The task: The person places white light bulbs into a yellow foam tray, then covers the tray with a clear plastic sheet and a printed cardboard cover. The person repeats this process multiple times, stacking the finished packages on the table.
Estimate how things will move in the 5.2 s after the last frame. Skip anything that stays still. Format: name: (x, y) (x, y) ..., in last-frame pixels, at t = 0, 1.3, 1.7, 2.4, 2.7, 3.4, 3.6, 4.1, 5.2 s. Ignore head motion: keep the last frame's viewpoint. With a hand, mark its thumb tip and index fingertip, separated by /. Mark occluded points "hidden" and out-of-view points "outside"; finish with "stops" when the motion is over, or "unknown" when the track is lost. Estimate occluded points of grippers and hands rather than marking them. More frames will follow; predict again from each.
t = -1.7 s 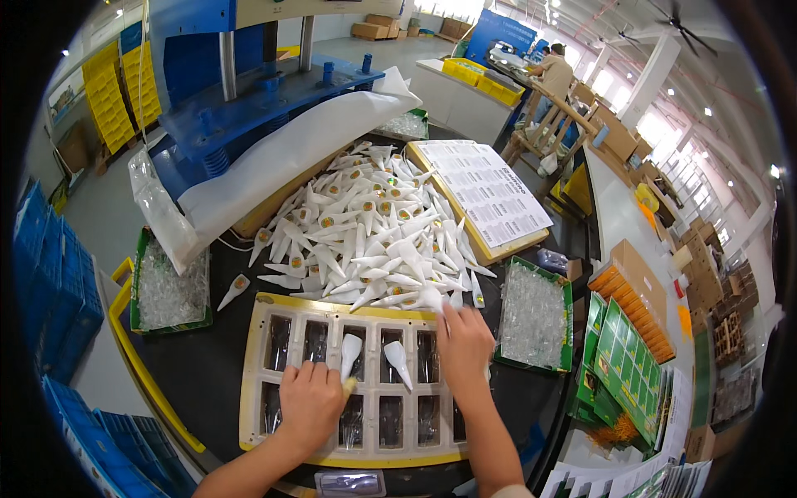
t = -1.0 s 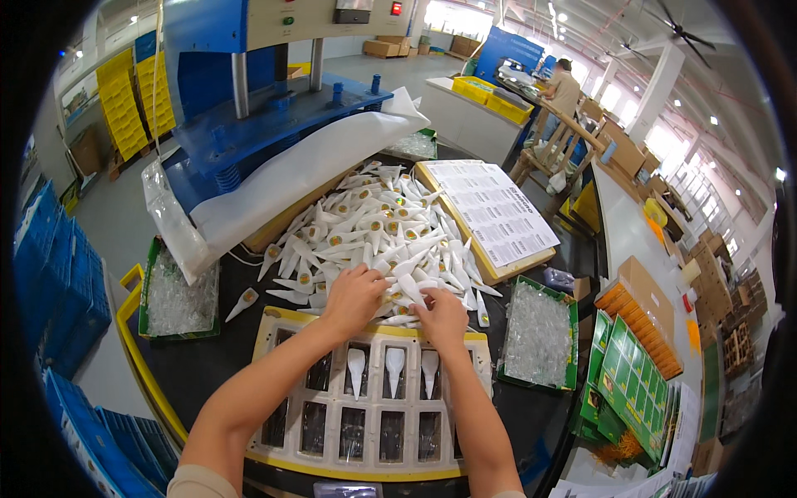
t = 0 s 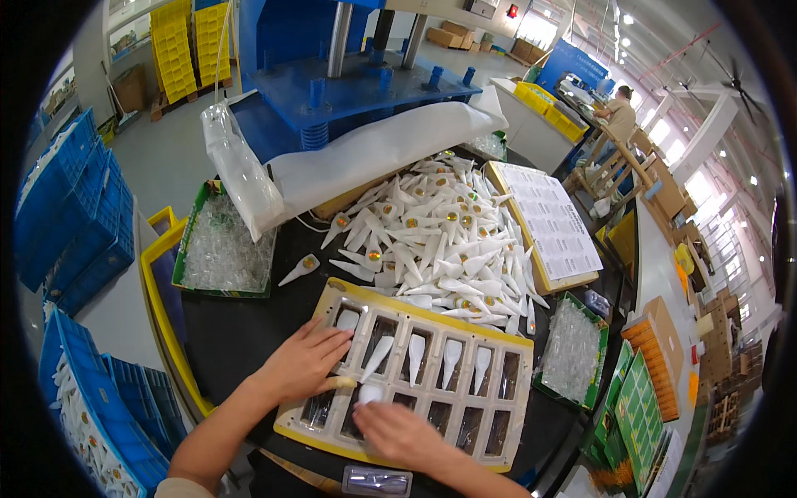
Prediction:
white glue tube: hidden hidden hidden hidden hidden (456, 379) (481, 375) (504, 376) (507, 370)
white glue tube: (370, 395) (359, 411) (358, 407) stops
white glue tube: hidden (441, 298) (446, 412) (435, 425) stops
white glue tube: hidden hidden hidden hidden (498, 408) (465, 426) stops
white glue tube: hidden hidden hidden hidden hidden hidden (527, 369) (493, 429) (497, 426)
left hand: (339, 376)/(347, 346) (317, 416)/(331, 402) (350, 461)/(359, 433) (415, 358)/(428, 334) (415, 285)/(421, 279) (439, 388)/(442, 371) (465, 386)/(471, 368) (484, 396)/(503, 370) (337, 376)/(345, 355)
right hand: (375, 431)/(360, 412) (452, 309)/(453, 291) (445, 427)/(454, 415) (483, 304)/(486, 296) (505, 428)/(506, 414) (498, 321)/(502, 309) (534, 380)/(539, 369) (477, 461)/(482, 450) (560, 373)/(571, 377)

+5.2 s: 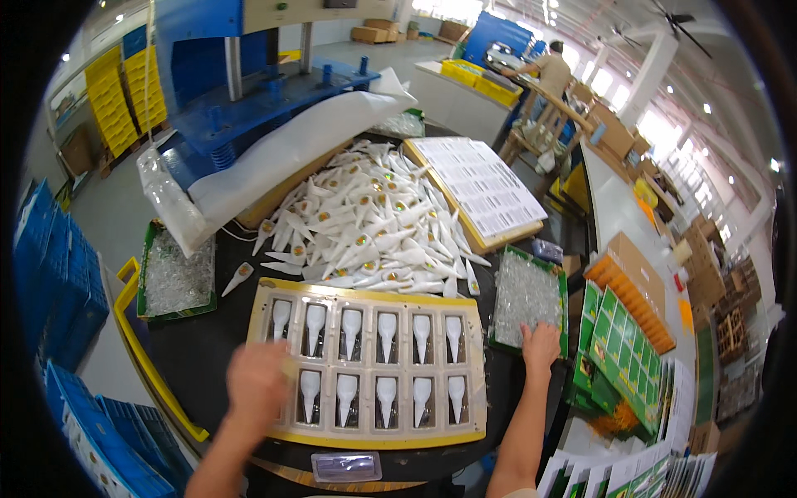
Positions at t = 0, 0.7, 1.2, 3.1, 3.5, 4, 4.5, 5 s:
left hand: (283, 369)/(285, 348) (194, 292)/(198, 285) (298, 377)/(298, 371) (344, 360)/(343, 350) (373, 395)/(378, 383) (418, 344)/(429, 332) (450, 343)/(464, 331) (356, 476)/(358, 460)
right hand: (523, 328)/(537, 330) (443, 330)/(441, 323) (328, 331)/(325, 324) (390, 317)/(389, 315) (414, 375)/(413, 368) (424, 409)/(420, 399) (457, 402)/(454, 389) (437, 420)/(441, 413)

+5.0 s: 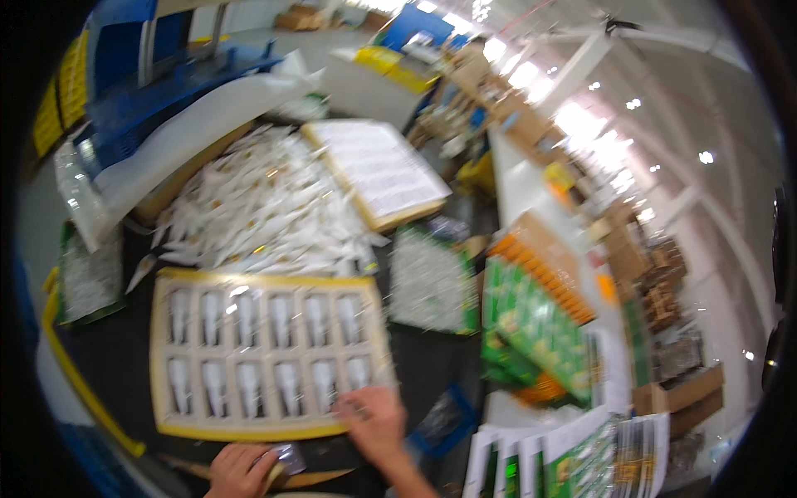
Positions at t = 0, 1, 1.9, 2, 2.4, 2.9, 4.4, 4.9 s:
stack of clear plastic blisters: (281, 461) (277, 463) (158, 368) (160, 375) (201, 398) (199, 477) outside outside
green and white printed backing card: (538, 326) (538, 326) (538, 326) (538, 326) (546, 321) (527, 330) (259, 380) (249, 382)
left hand: (280, 470)/(277, 453) (272, 475)/(272, 445) (133, 363)/(181, 341) (138, 368)/(183, 348) (184, 396)/(215, 380) (179, 479)/(204, 444) outside outside
right hand: (348, 404)/(350, 397) (308, 416)/(306, 405) (318, 411)/(320, 399) (334, 420)/(336, 411) (511, 356)/(535, 334) (502, 348)/(519, 333) (326, 453)/(327, 445) (365, 467)/(360, 469)

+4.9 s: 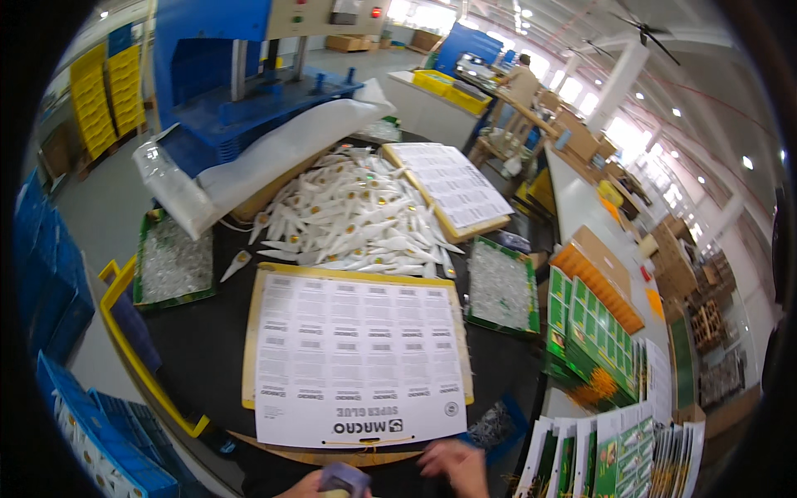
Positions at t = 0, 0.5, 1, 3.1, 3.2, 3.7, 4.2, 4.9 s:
stack of clear plastic blisters: (344, 481) (276, 460) (237, 442) hidden (296, 360) (341, 414) (295, 417) (280, 396)
green and white printed backing card: (452, 183) (452, 183) (452, 183) (639, 413) (656, 450) (629, 470) hidden hidden
left hand: (347, 494)/(362, 478) (260, 454)/(283, 451) (213, 437)/(229, 426) unknown
right hand: (437, 450)/(431, 453) (490, 376)/(486, 381) (403, 465)/(395, 460) (602, 480)/(609, 475) (622, 491)/(628, 492) (475, 472)/(477, 459) (301, 412)/(294, 379) (279, 367)/(267, 346)

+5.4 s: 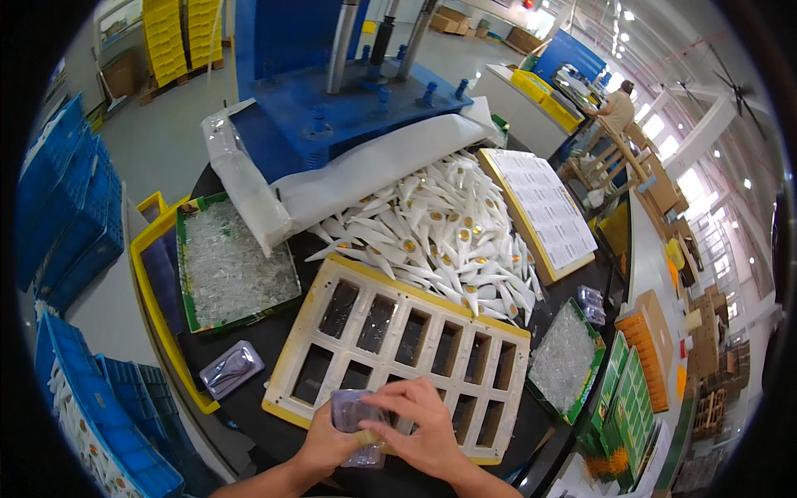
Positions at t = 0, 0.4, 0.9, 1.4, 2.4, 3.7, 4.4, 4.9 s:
stack of clear plastic blisters: (357, 427) (375, 420) (367, 432) (347, 419) (356, 412) (395, 433) (401, 431) (408, 438)
clear plastic blister: hidden hidden hidden (396, 383) (412, 337) stops
clear plastic blister: hidden hidden hidden hidden (402, 433) (446, 349) stops
clear plastic blister: hidden hidden hidden hidden hidden (427, 447) (433, 429) (478, 358)
left hand: (381, 431)/(370, 405) (385, 425)/(379, 397) (393, 439)/(375, 407) (353, 411)/(357, 394) (382, 419)/(355, 384) (421, 449)/(401, 403) (427, 443)/(408, 401) (428, 441)/(416, 409)
right hand: (374, 409)/(375, 385) (386, 392)/(391, 376) (395, 433)/(402, 421) (409, 364)/(406, 364) (397, 423)/(401, 414) (426, 432)/(421, 426) (446, 416)/(443, 413) (450, 422)/(454, 408)

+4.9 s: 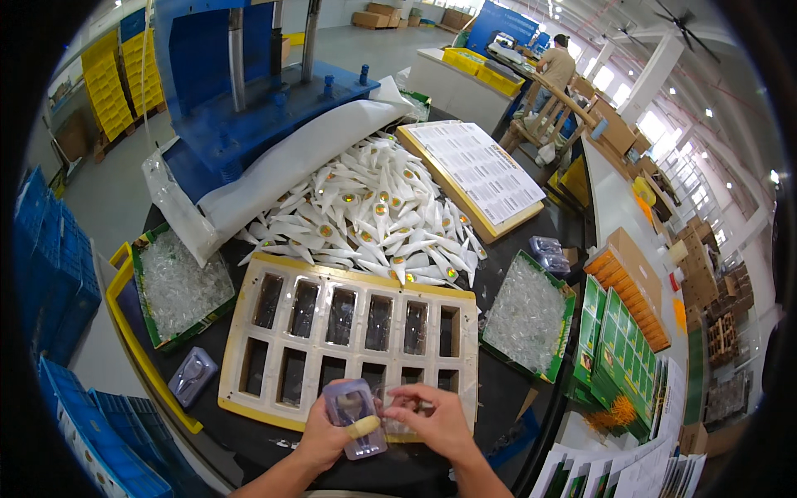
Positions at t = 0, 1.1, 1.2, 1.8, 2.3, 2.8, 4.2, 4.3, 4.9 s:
stack of clear plastic blisters: (355, 418) (367, 467) (363, 464) (344, 465) (316, 462) (295, 460) (352, 465) (342, 455) (342, 455)
left hand: (373, 419)/(359, 389) (389, 459)/(379, 443) (389, 457)/(377, 441) (370, 462)/(360, 442) (341, 455)/(336, 440) (320, 455)/(317, 441) (349, 460)/(356, 440) (336, 442)/(345, 432) (311, 263)/(325, 247)
right hand: (399, 398)/(401, 383) (459, 380)/(470, 375) (451, 400)/(463, 388) (384, 436)/(396, 417) (340, 427)/(345, 411) (304, 436)/(305, 415) (377, 264)/(379, 254) (376, 262)/(377, 253) (350, 252)/(356, 246)

